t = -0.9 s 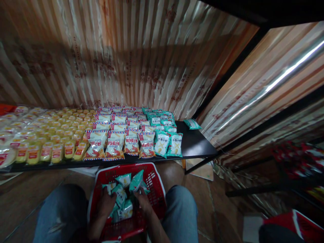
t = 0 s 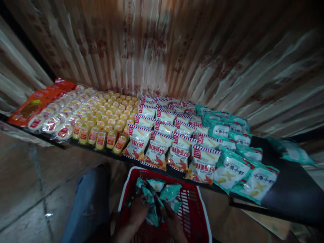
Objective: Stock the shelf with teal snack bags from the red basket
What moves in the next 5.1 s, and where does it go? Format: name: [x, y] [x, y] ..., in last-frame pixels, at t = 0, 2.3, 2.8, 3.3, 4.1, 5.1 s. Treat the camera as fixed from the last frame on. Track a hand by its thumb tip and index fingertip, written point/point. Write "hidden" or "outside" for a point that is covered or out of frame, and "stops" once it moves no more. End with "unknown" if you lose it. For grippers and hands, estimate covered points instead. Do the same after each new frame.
teal snack bag: [171, 193] hidden hidden [136, 196] hidden hidden
teal snack bag: [146, 193] [128, 202] [116, 207] [101, 214] hidden hidden
left hand: [144, 206]/[148, 201] [126, 210]/[131, 199] unknown

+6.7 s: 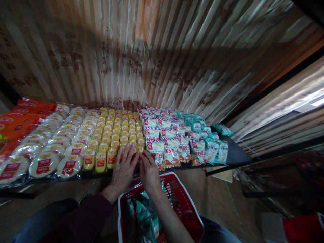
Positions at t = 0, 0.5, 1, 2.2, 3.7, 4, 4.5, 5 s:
left hand: [135, 163]/[139, 152] [137, 163]/[141, 154] [137, 163]/[141, 155] [140, 164]/[143, 155] [132, 170]/[133, 154] [137, 172]/[139, 157] [149, 177]/[153, 165] [135, 204]/[142, 185]
right hand: [143, 161]/[139, 153] [143, 160]/[140, 151] [146, 165]/[142, 157] [150, 156]/[152, 146] [141, 166]/[146, 155] [143, 166]/[147, 155] [148, 167]/[149, 156] [145, 179]/[149, 169]

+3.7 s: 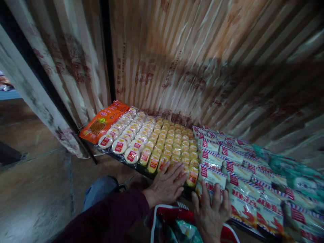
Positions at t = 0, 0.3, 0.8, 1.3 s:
left hand: [182, 189]/[188, 174] [188, 195]/[195, 180] [204, 211]/[212, 200] [185, 229]/[195, 215]
right hand: [192, 191]/[204, 183] [194, 193]/[205, 184] [201, 198]/[207, 186] [199, 210]/[212, 201]

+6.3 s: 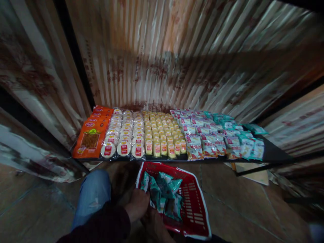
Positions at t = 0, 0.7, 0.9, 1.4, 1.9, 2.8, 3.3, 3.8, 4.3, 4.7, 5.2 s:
left hand: [145, 200]/[146, 198] [103, 136]/[99, 129] [103, 133]/[99, 128] [105, 132]/[98, 125] [97, 128]/[97, 126] [104, 130]/[96, 125] [104, 130]/[98, 125] [104, 129]/[101, 126] [98, 130]/[100, 128] [97, 129]/[99, 128] [100, 125]/[100, 126]
right hand: [140, 215]/[139, 214] [109, 135]/[104, 130] [107, 126]/[106, 119] [109, 123]/[106, 119] [108, 121]/[108, 116] [107, 144]/[105, 138] [107, 147]/[107, 140] [110, 144]/[108, 135] [109, 120]/[108, 119] [107, 118]/[105, 118] [106, 115]/[103, 116]

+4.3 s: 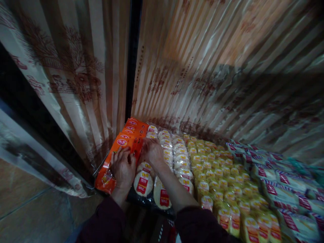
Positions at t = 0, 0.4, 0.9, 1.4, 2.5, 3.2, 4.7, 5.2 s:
left hand: [130, 156]/[132, 153] [129, 154]/[131, 153] [134, 149]/[132, 149] [140, 145]/[131, 132] [138, 142]/[134, 138] [129, 143]/[135, 132] [133, 142]/[136, 131] [134, 142]/[137, 131]
right hand: [145, 144]/[142, 141] [142, 140]/[139, 138] [141, 136]/[137, 135] [141, 128]/[135, 130] [142, 138]/[140, 137] [141, 138]/[139, 140] [145, 131]/[143, 129] [145, 131]/[145, 131]

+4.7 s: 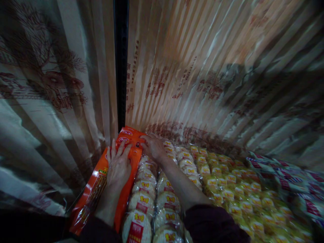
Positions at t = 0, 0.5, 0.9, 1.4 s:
right hand: [142, 144]/[140, 141] [142, 144]/[141, 144] [137, 142]/[138, 147] [139, 141]/[139, 141]

